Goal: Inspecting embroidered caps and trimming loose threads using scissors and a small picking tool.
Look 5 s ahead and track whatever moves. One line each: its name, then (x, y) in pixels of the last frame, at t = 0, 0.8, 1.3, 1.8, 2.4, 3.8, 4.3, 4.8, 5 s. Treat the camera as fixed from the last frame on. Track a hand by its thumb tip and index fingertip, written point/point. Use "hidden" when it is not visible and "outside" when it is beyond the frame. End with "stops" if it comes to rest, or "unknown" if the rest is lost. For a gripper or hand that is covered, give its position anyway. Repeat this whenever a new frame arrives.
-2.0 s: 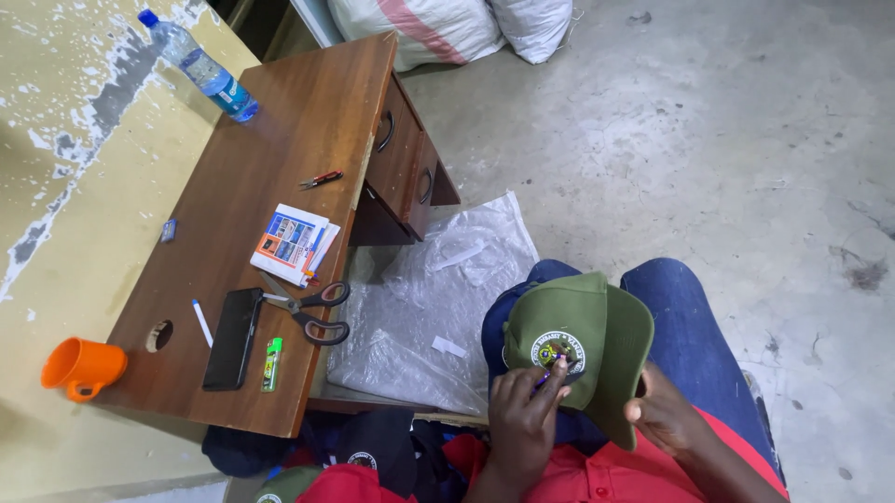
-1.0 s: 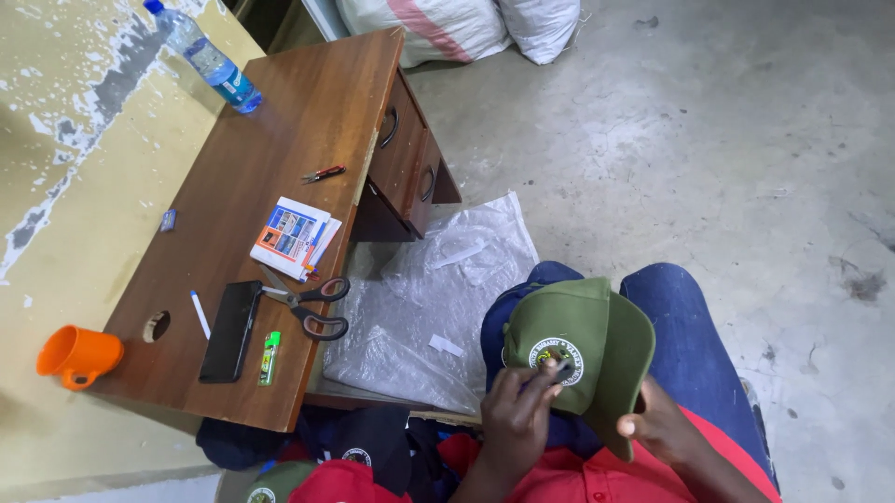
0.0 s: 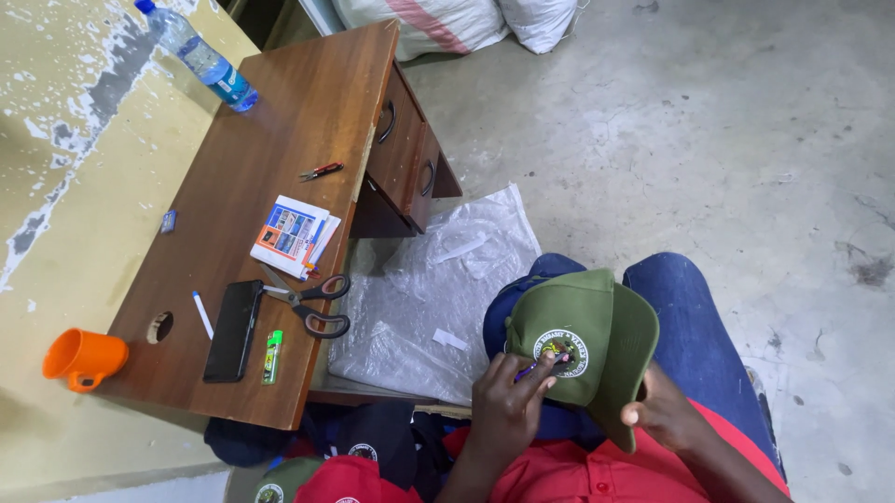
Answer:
right hand: (628, 411)/(606, 345) (623, 416)/(593, 346) (621, 419)/(600, 347) (625, 418)/(592, 353) (620, 418)/(603, 347) (624, 425)/(609, 361) (631, 419)/(612, 357) (628, 427)/(609, 364) (631, 422)/(609, 365)

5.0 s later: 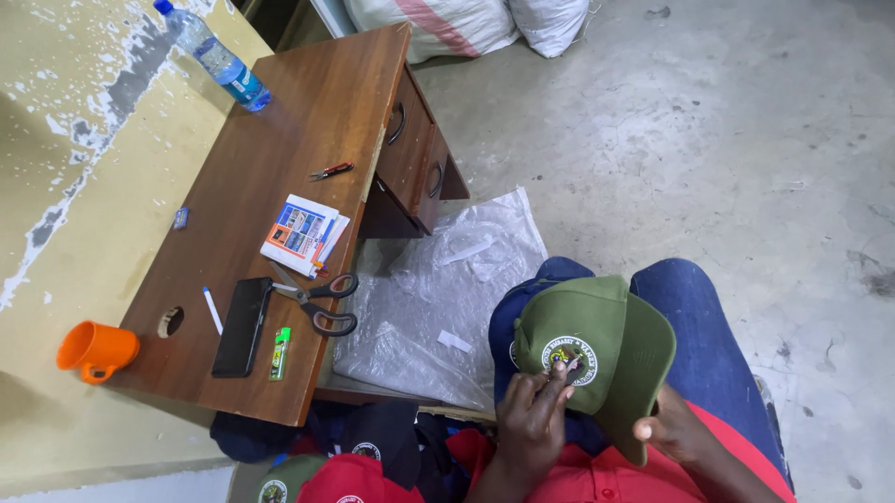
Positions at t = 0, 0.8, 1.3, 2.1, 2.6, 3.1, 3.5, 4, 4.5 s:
small purple thread snips: (559, 374) (553, 370) (552, 372) (557, 375) (559, 376) (558, 372) (546, 366) (541, 366) hidden
left hand: (564, 389)/(564, 364) (558, 383)/(550, 358) (557, 383)/(552, 358) (561, 387)/(554, 359) (567, 387)/(560, 355) (562, 386)/(565, 362) (550, 376)/(543, 351) (545, 370)/(544, 346) (582, 417)/(613, 389)
right hand: (639, 428)/(617, 370) (638, 442)/(598, 403) (641, 440)/(601, 405) (645, 431)/(606, 410) (635, 442)/(610, 430) (642, 427)/(606, 407) (639, 428)/(600, 396) (636, 435)/(602, 384) (665, 419)/(629, 375)

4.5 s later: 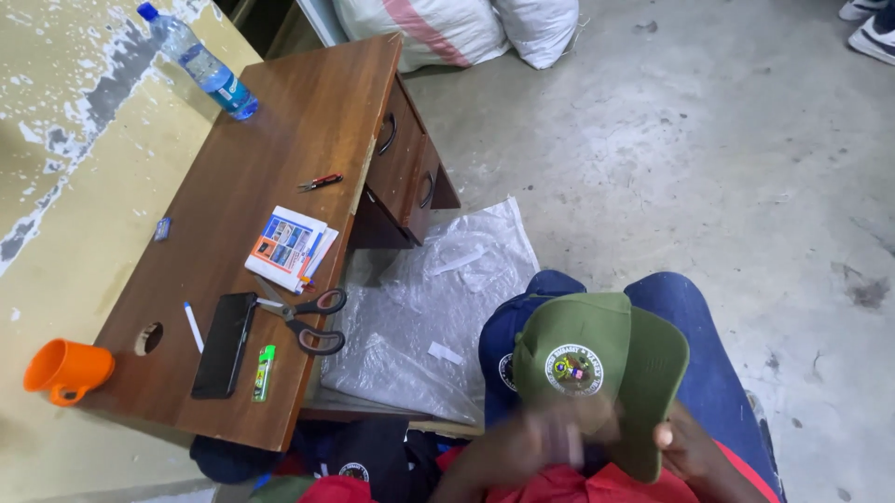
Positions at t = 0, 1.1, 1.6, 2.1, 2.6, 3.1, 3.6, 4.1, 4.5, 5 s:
small purple thread snips: hidden (544, 395) (554, 393) (550, 397) (555, 398) (553, 399) (554, 395) (556, 391) (561, 391) (567, 391)
left hand: (576, 435)/(607, 407) (555, 406)/(555, 369) (557, 403)/(559, 368) (560, 405)/(560, 369) (558, 406)/(561, 372) (559, 404)/(563, 375) (560, 404)/(568, 375) (559, 402)/(571, 371) (552, 399)/(574, 370) (564, 398)/(573, 371)
right hand: (657, 435)/(620, 389) (635, 424)/(605, 364) (632, 427)/(606, 368) (632, 422)/(605, 375) (640, 421)/(609, 361) (641, 406)/(613, 362) (639, 404)/(606, 361) (647, 394)/(613, 359) (646, 393)/(615, 356) (641, 405)/(611, 358)

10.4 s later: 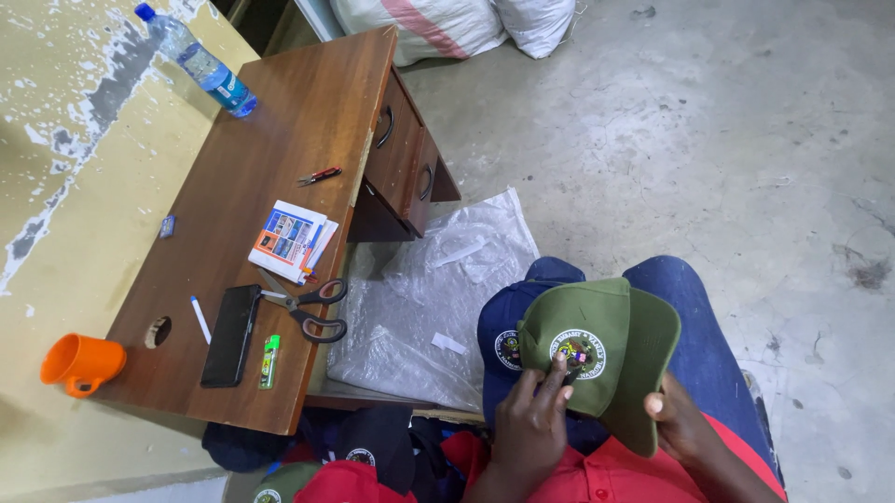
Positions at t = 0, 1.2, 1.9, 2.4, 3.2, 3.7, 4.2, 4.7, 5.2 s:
small purple thread snips: (562, 377) (564, 374) (563, 374) (561, 374) (560, 378) (560, 374) (560, 372) (551, 371) (490, 372)
left hand: (563, 393)/(563, 356) (567, 391)/(564, 355) (566, 382)/(561, 350) (568, 385)/(560, 352) (561, 390)/(554, 354) (565, 384)/(553, 353) (564, 381)/(552, 349) (555, 378)/(543, 348) (505, 369)/(493, 332)

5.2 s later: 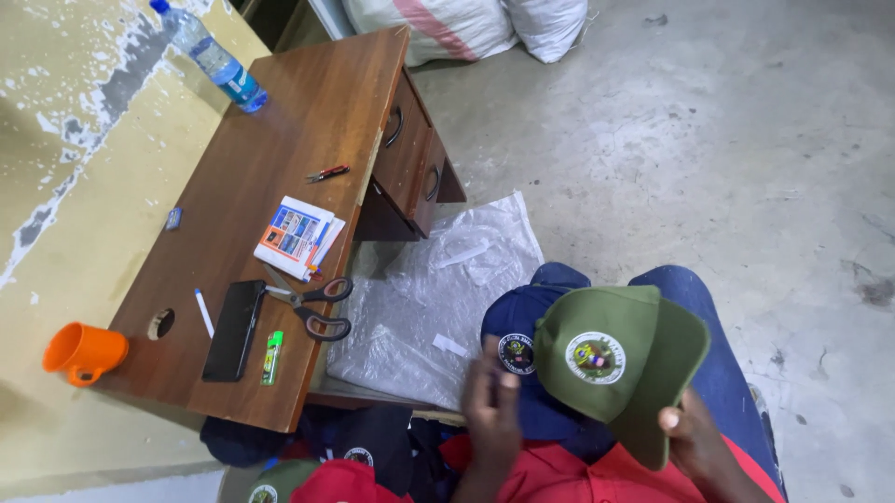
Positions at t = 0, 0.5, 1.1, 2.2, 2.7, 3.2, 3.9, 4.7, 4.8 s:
olive green embroidered cap: (620, 362) (624, 360) (600, 360) (593, 353) stops
small purple thread snips: (494, 380) (481, 324) (491, 353) (538, 374) (541, 368) (552, 375) (546, 384) stops
left hand: (509, 378)/(497, 340) (489, 331)/(491, 308) (502, 346)/(505, 325) (547, 385)/(549, 353) (541, 382)/(560, 360) (551, 383)/(556, 357) (553, 396)/(554, 361) stops
right hand: (662, 416)/(635, 372) (669, 408)/(648, 348) (639, 425)/(617, 373) (629, 443)/(619, 370) (635, 431)/(617, 356) (607, 453)/(599, 380) (622, 447)/(624, 366) (624, 438)/(613, 358) (621, 439)/(614, 356)

